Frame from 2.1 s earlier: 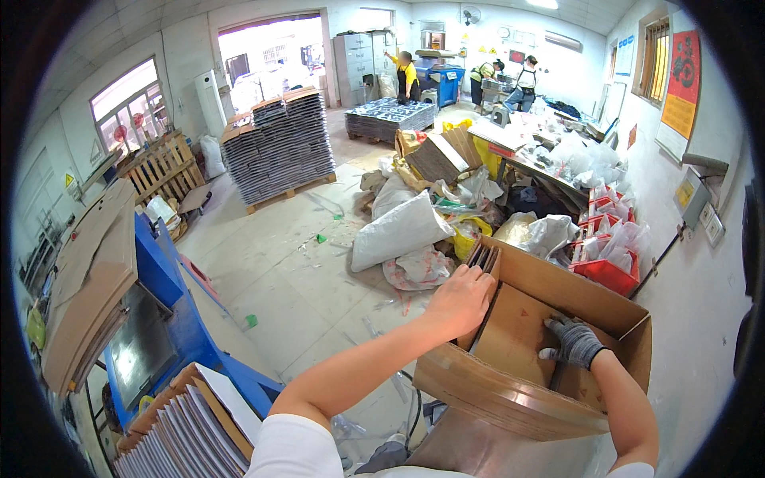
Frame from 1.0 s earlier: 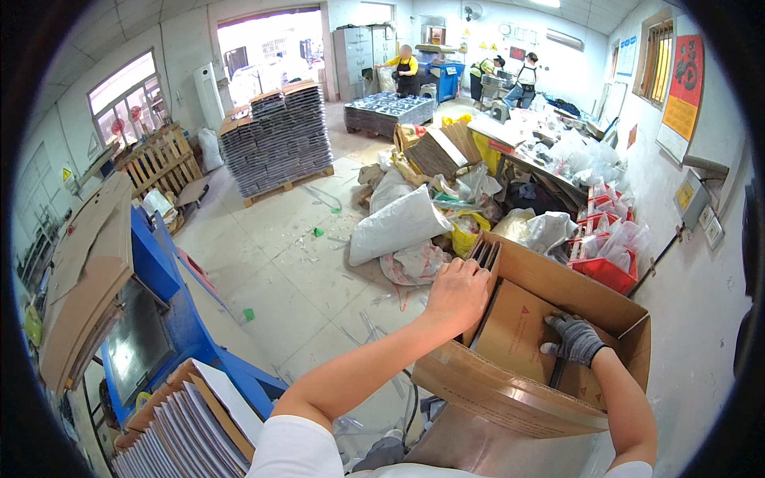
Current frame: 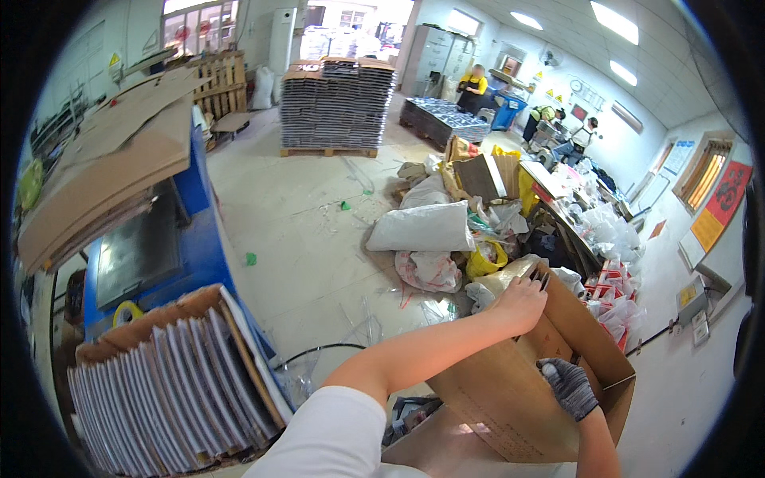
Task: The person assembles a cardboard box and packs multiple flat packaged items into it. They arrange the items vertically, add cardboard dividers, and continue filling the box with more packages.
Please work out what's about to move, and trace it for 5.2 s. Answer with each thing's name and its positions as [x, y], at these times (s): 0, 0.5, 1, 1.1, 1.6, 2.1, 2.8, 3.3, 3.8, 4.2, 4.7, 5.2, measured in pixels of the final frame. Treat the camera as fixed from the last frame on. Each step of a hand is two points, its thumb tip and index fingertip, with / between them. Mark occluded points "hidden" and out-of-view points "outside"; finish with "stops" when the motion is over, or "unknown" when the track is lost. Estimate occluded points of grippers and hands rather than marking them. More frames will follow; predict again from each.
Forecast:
flat cardboard-backed package: [548, 299] [544, 306] [541, 313] [540, 314] [546, 328] [576, 337] [567, 351] [567, 351] [567, 351] [553, 347] [580, 318] [540, 318]
left hand: [534, 309]/[535, 303] [522, 346]/[517, 327] [522, 354]/[527, 330] [520, 346]/[525, 330] [518, 336]/[526, 327] [518, 328]/[526, 322] [524, 324]/[535, 312] [538, 402]/[555, 394] [516, 399]/[539, 401] [535, 406]/[539, 412] [540, 357]/[551, 337] [526, 311]/[542, 297]
right hand: [547, 369]/[545, 366] [548, 364]/[544, 367] [529, 310]/[532, 315] [528, 309]/[532, 315] [532, 312]/[544, 317] [583, 329]/[577, 328] [582, 364]/[582, 361] [576, 393]/[594, 387] [579, 386]/[588, 383] [581, 386]/[583, 385] [584, 379]/[586, 380] [611, 372]/[611, 372]

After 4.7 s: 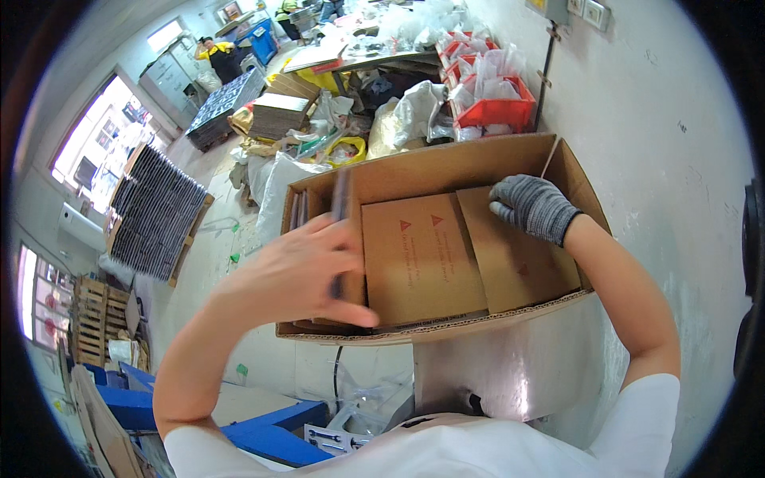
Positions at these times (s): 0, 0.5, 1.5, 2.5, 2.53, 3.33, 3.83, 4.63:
large brown cardboard box: [442, 243] [442, 243] [437, 244] [448, 244] [452, 242] [446, 228] [438, 283] [428, 302]
flat cardboard-backed package: [343, 239] [339, 253] [330, 260] [330, 260] [330, 260] [330, 260] [330, 260] hidden
left hand: [367, 307]/[365, 265] [326, 258]/[330, 220] [331, 255]/[332, 217] [301, 249]/[298, 244] [301, 248]/[300, 244] outside outside outside
right hand: [500, 207]/[507, 202] [523, 173]/[526, 168] [562, 180]/[562, 178] [591, 216]/[588, 191] [591, 214]/[586, 188] [575, 177]/[569, 166] [503, 262]/[490, 235] outside

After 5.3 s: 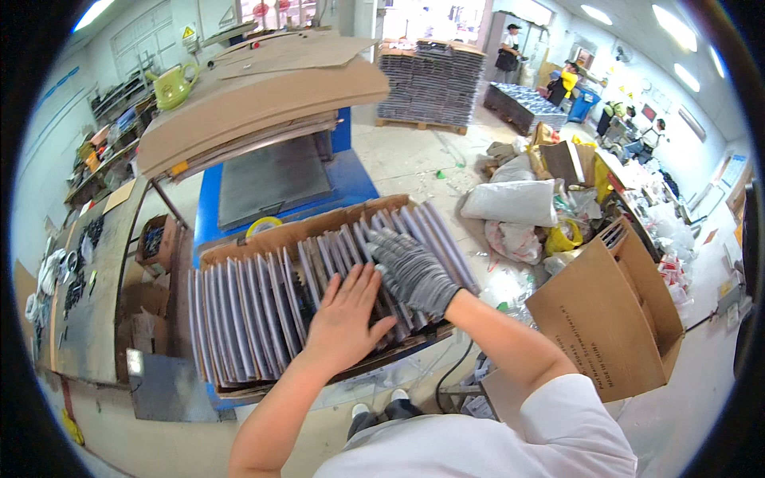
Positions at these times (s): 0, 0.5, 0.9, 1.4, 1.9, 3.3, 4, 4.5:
row of flat white-edged packages: [329, 290] [321, 303] [299, 306] [273, 302] [273, 302] [273, 302] hidden hidden
left hand: [390, 319]/[376, 275] [221, 339]/[195, 328] [187, 390]/[185, 380] [164, 436]/[164, 430] [140, 364]/[142, 357] [135, 240]/[139, 234] [148, 162]/[152, 161] [187, 122]/[190, 121]
right hand: [383, 271]/[373, 246] [423, 253]/[430, 230] [389, 249]/[397, 214] [144, 347]/[140, 336] [191, 331]/[197, 326] [173, 226]/[179, 227] [180, 152]/[183, 154] [201, 123]/[204, 124]

